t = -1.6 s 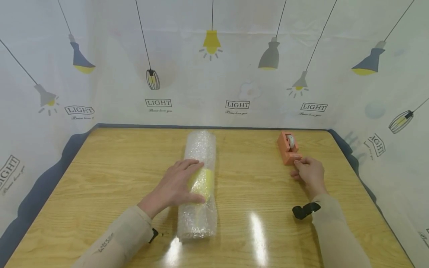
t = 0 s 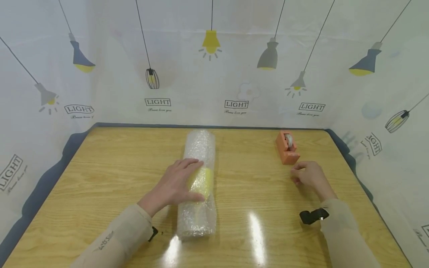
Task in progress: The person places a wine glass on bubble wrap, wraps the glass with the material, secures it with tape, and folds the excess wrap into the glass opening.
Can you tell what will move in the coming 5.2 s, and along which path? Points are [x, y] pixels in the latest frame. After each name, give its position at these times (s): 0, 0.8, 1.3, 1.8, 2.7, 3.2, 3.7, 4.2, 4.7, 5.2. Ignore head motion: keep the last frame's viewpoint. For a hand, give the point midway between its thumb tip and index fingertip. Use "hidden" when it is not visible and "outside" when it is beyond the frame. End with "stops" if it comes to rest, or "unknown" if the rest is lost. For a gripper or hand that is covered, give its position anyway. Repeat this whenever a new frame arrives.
piece of clear tape: [292, 168] [270, 170] [252, 171] [233, 173] [204, 176] [203, 178] [199, 178] hidden hidden hidden
right hand: [288, 170] [267, 169] [251, 170] [234, 173] [209, 178] [207, 179] [204, 178] [205, 178] [206, 178] [210, 179]

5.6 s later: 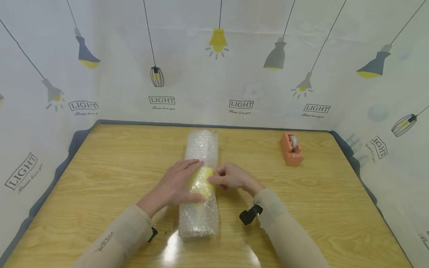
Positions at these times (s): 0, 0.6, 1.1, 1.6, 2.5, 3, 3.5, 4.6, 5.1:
yellow wine glass in bubble wrap: [200, 184] [199, 183] [198, 183] [198, 183] [197, 183] [198, 181] [202, 172] [209, 154] [212, 151]
left hand: [205, 177] [203, 176] [201, 169] [200, 167] [191, 171] [196, 172] [201, 161] [205, 150] [207, 151]
right hand: [216, 179] [215, 180] [214, 179] [212, 177] [208, 177] [209, 175] [213, 165] [220, 148] [222, 146]

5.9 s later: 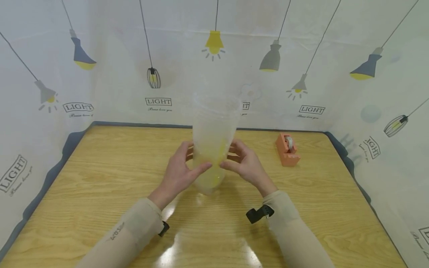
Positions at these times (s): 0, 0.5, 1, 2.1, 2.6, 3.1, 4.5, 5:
left hand: [207, 152] [206, 153] [205, 155] [195, 146] [196, 149] [201, 146] [206, 147] [203, 140]
right hand: [222, 151] [217, 150] [217, 146] [216, 145] [214, 145] [214, 146] [217, 146] [217, 142]

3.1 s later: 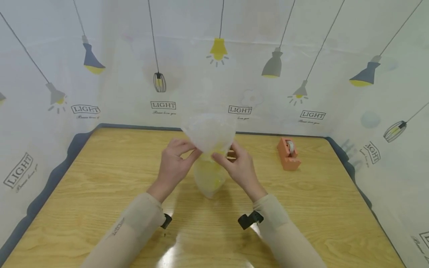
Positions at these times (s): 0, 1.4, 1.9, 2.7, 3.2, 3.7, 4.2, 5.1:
left hand: [205, 148] [210, 149] [206, 142] [209, 146] [208, 144] [210, 144] [215, 156] [212, 159]
right hand: [217, 148] [220, 148] [220, 144] [219, 147] [219, 148] [218, 148] [221, 140] [221, 147]

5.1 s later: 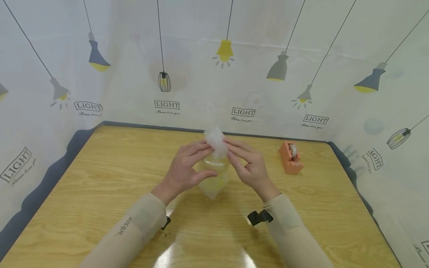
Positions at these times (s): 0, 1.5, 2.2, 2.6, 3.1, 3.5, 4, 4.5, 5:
right hand: [225, 148] [224, 154] [222, 151] [220, 150] [220, 155] stops

